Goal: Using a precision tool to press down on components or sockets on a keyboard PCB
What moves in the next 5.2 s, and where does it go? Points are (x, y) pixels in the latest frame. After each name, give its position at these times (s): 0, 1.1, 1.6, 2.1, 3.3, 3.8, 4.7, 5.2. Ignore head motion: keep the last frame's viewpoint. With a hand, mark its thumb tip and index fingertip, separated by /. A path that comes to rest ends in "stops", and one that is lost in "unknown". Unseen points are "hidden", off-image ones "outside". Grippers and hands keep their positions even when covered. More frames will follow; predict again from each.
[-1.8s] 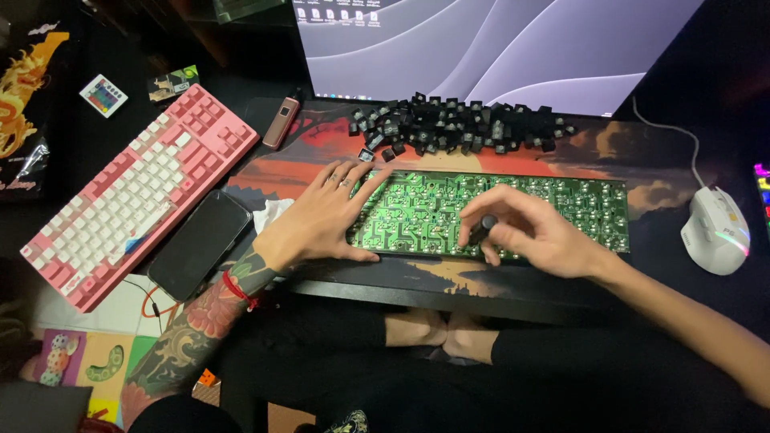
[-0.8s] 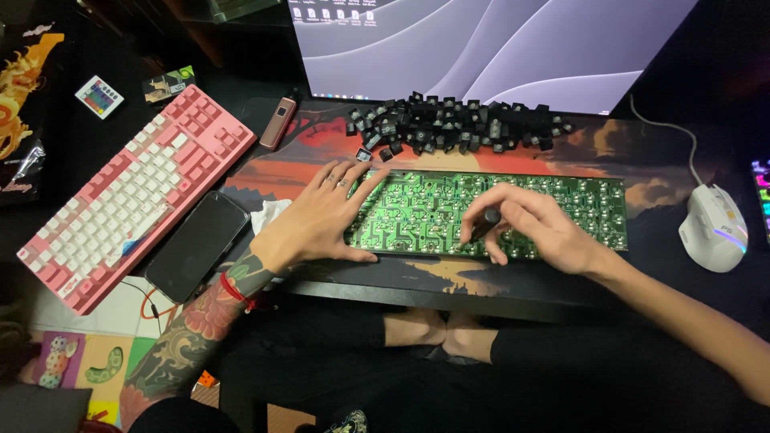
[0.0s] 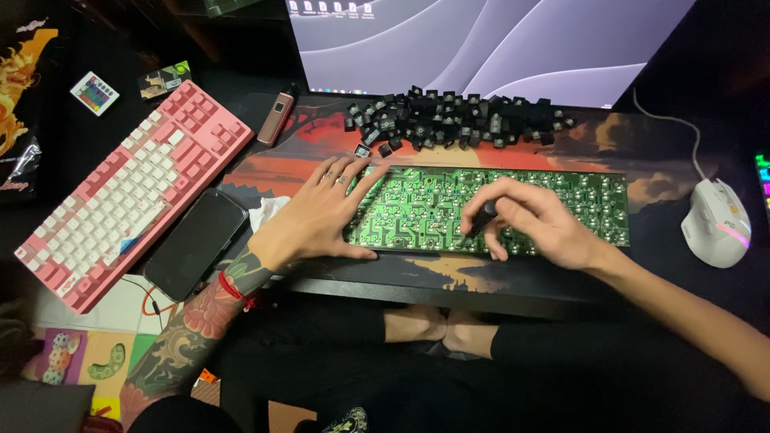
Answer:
right hand: (499, 202)/(473, 212) (492, 207)/(468, 198) (498, 199)/(467, 210) (495, 207)/(468, 211) (494, 210)/(472, 204) (494, 212)/(474, 201) (487, 221)/(459, 204) (484, 223)/(463, 209)

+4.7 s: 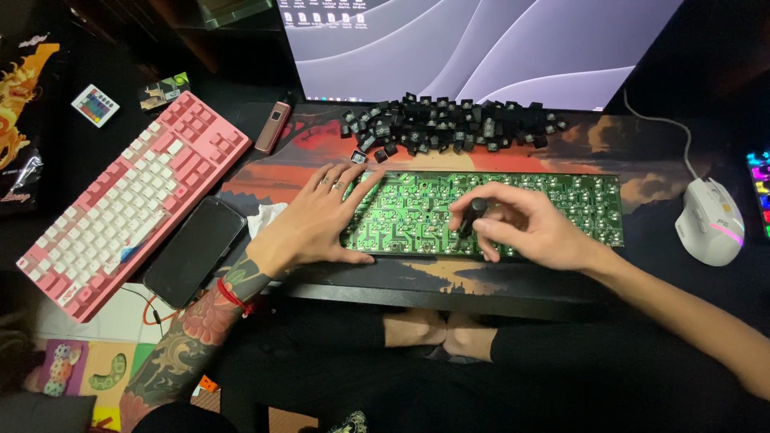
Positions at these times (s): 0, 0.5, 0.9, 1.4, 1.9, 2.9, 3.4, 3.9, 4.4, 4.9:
right hand: (481, 224)/(453, 208) (478, 225)/(458, 213) (469, 238)/(458, 214) stops

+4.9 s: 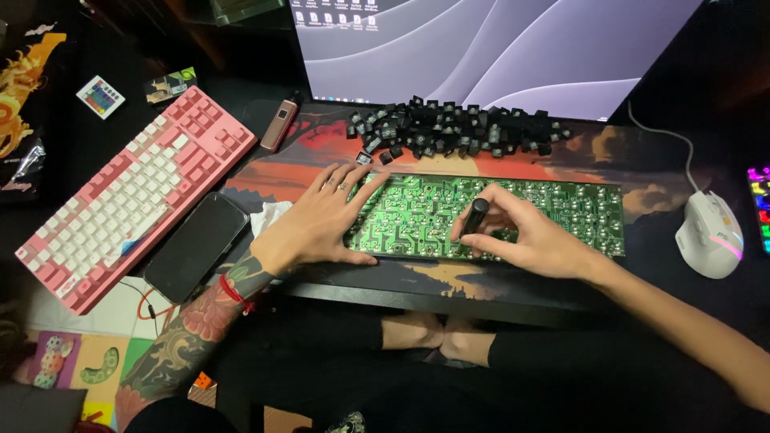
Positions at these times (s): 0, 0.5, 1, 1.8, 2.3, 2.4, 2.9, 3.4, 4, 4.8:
right hand: (470, 240)/(466, 220) (470, 239)/(464, 220) (469, 238)/(464, 219) (471, 240)/(455, 219) (465, 253)/(472, 231) (462, 248)/(460, 224) (469, 243)/(450, 223) (470, 226)/(449, 213) (494, 203)/(457, 196) (502, 195)/(472, 208)

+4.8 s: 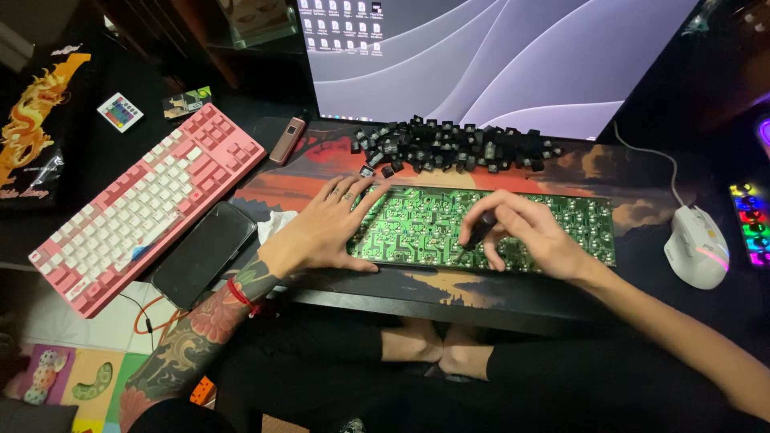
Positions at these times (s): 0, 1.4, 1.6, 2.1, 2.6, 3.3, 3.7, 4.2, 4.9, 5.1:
left hand: (374, 272)/(387, 183) (363, 280)/(369, 180) stops
right hand: (499, 206)/(470, 219) (492, 221)/(477, 212) (497, 217)/(473, 226) (493, 238)/(484, 213) (502, 216)/(472, 220) (493, 228)/(480, 214) (494, 229)/(477, 209) (498, 215)/(469, 201) (491, 227)/(478, 206) (505, 205)/(469, 221)

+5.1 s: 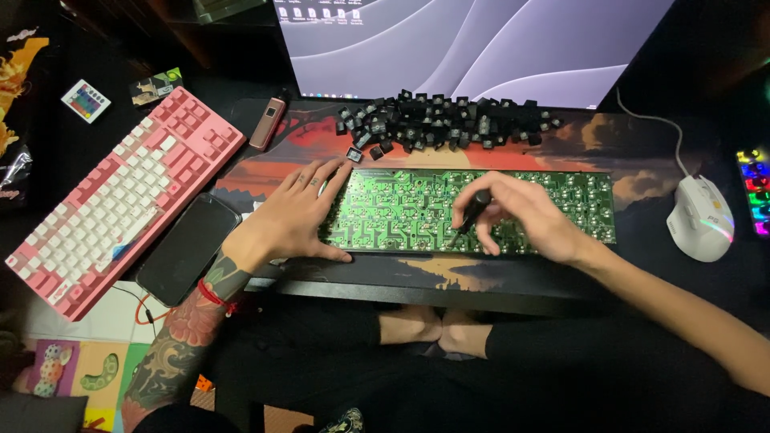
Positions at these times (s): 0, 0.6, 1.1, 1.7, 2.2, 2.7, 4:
black precision screwdriver: (473, 212) (473, 211) (473, 217) (473, 212) (472, 219) (469, 218) (438, 222)
right hand: (495, 182)/(458, 201) (495, 188)/(466, 185) (483, 200)/(465, 194) (490, 189)/(464, 202) (486, 203)/(462, 193) (460, 234)/(448, 215) (438, 244)/(418, 222)

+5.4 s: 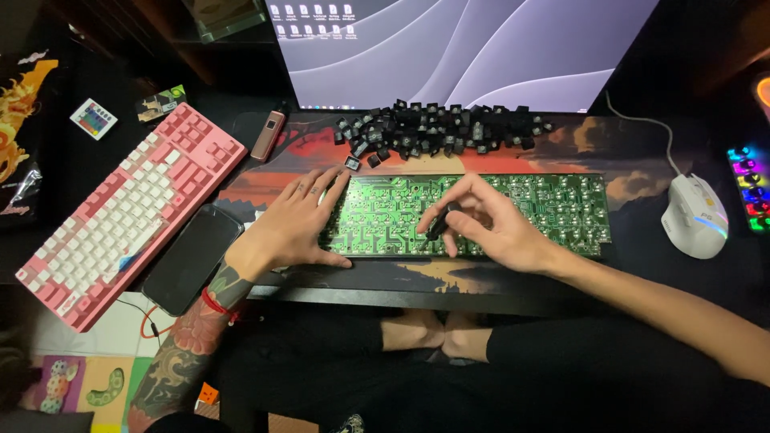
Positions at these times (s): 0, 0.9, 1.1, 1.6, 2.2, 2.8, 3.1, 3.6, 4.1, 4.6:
right hand: (451, 216)/(437, 210) (466, 197)/(428, 212) (457, 209)/(434, 215) (454, 223)/(450, 217) (454, 216)/(451, 214) (463, 203)/(433, 216) (450, 223)/(440, 218) (466, 193)/(427, 209) (453, 217)/(434, 223) (452, 219)/(445, 212)

